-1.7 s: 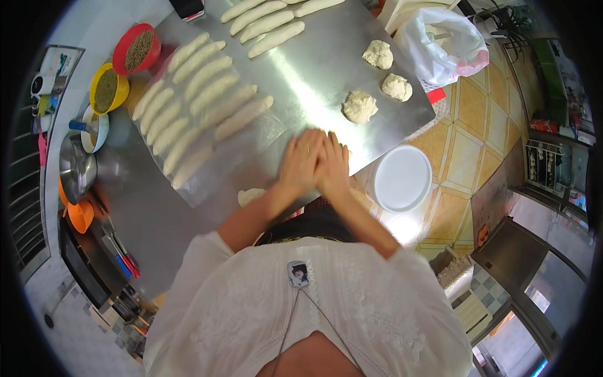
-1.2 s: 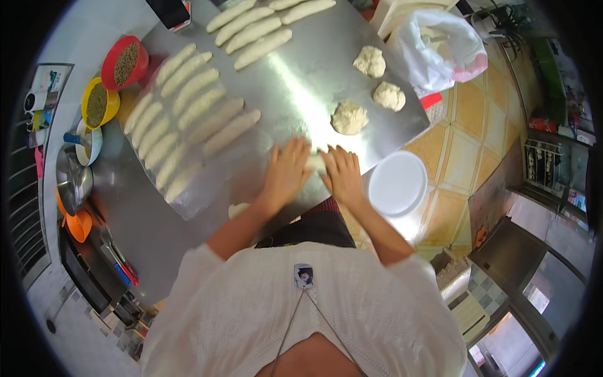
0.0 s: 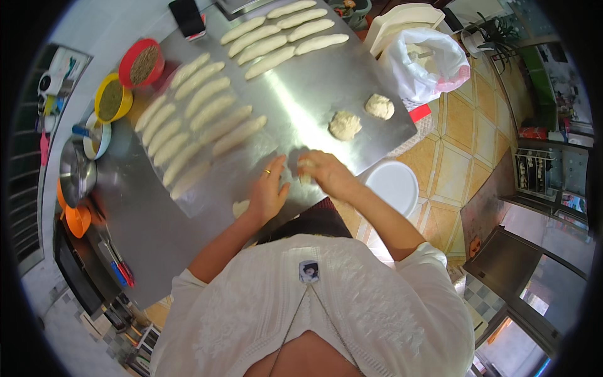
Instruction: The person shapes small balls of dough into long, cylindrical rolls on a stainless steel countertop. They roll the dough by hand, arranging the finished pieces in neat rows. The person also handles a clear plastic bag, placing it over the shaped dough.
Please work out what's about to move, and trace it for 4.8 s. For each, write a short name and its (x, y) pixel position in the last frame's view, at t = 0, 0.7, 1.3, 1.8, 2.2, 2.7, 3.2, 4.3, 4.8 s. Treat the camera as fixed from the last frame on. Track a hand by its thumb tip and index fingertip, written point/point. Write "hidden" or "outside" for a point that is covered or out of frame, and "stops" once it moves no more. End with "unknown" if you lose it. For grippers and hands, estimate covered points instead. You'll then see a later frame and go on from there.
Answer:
piece of white dough: (306, 170) (308, 184) (300, 173) (316, 158) (318, 172) (275, 80) stops
piece of white dough: (344, 125) (344, 125) (344, 125) (344, 125) (344, 125) (344, 125) (321, 181) (311, 169) (328, 165)
left hand: (288, 183)/(286, 156) (305, 192)/(297, 185) (291, 175)/(292, 172) (318, 157)/(311, 133) (301, 186)/(312, 171) (264, 95)/(267, 80) (301, 187)/(304, 164) (304, 175)/(307, 171) (327, 178)/(328, 151)
right hand: (316, 173)/(303, 165) (292, 162)/(297, 161) (297, 162)/(300, 156) (318, 153)/(325, 130) (332, 182)/(329, 165) (289, 81)/(285, 67) (323, 181)/(318, 177) (314, 150)/(316, 150) (320, 175)/(327, 155)

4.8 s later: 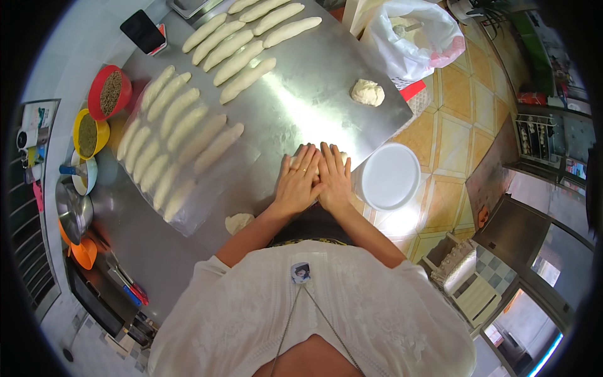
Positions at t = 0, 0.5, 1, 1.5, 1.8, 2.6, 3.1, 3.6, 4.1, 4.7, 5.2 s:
piece of white dough: (318, 162) (314, 137) (308, 139) (302, 121) (313, 153) (301, 50) (305, 45) stops
piece of white dough: (367, 92) (367, 92) (367, 92) (367, 92) (367, 92) (367, 92) (349, 129) (304, 171) (297, 158) (301, 139) (310, 103)
left hand: (320, 175)/(316, 146) (307, 157)/(306, 131) (159, 23)/(120, 45) (180, 22)/(140, 31) (317, 154)/(311, 128) (301, 65)/(304, 47) (298, 156)/(301, 132) (308, 166)/(296, 152) (298, 156)/(291, 141) (311, 136)/(307, 112) (307, 108)/(308, 85)
right hand: (312, 172)/(317, 149) (319, 145)/(319, 124) (326, 157)/(316, 128) (299, 110)/(305, 83) (317, 161)/(316, 136) (321, 51)/(311, 40) (341, 131)/(342, 125) (302, 129)/(303, 128) (292, 122)/(296, 120) (295, 131)/(300, 112) (315, 97)/(321, 75)

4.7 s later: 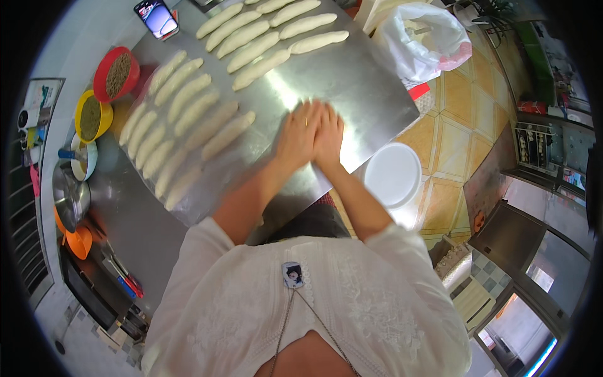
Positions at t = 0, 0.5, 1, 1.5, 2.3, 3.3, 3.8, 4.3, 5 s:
piece of white dough: (314, 132) (323, 98) (272, 87) (278, 87) stops
piece of white dough: (252, 217) (252, 217) (252, 217) (267, 201) (308, 178) (335, 130) (339, 134) (335, 62) (335, 62)
left hand: (323, 131)/(320, 107) (319, 103)/(321, 81) (259, 108)/(260, 91) (267, 210)/(265, 192) (318, 181)/(306, 166) (339, 121)/(332, 96) (320, 146)/(335, 132) (263, 151)/(249, 127) (195, 202)/(196, 205)
right hand: (306, 125)/(312, 106) (327, 93)/(334, 72) (295, 81)/(283, 70) (280, 167)/(278, 149) (294, 143)/(298, 139) (336, 124)/(343, 105) (352, 138)/(343, 126) (384, 91)/(398, 74) (226, 197)/(205, 171)

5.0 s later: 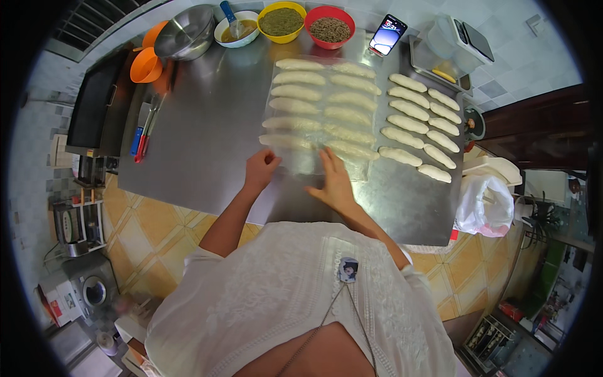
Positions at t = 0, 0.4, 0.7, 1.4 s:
clear plastic bag: (320, 118) (327, 120) (351, 121) (407, 143)
left hand: (279, 159)/(275, 162) (290, 65)/(279, 71) (346, 47)/(344, 51) (448, 85)/(445, 87)
right hand: (312, 181)/(322, 153) (321, 158)/(323, 155) (393, 169)/(391, 170) (443, 195)/(436, 197)

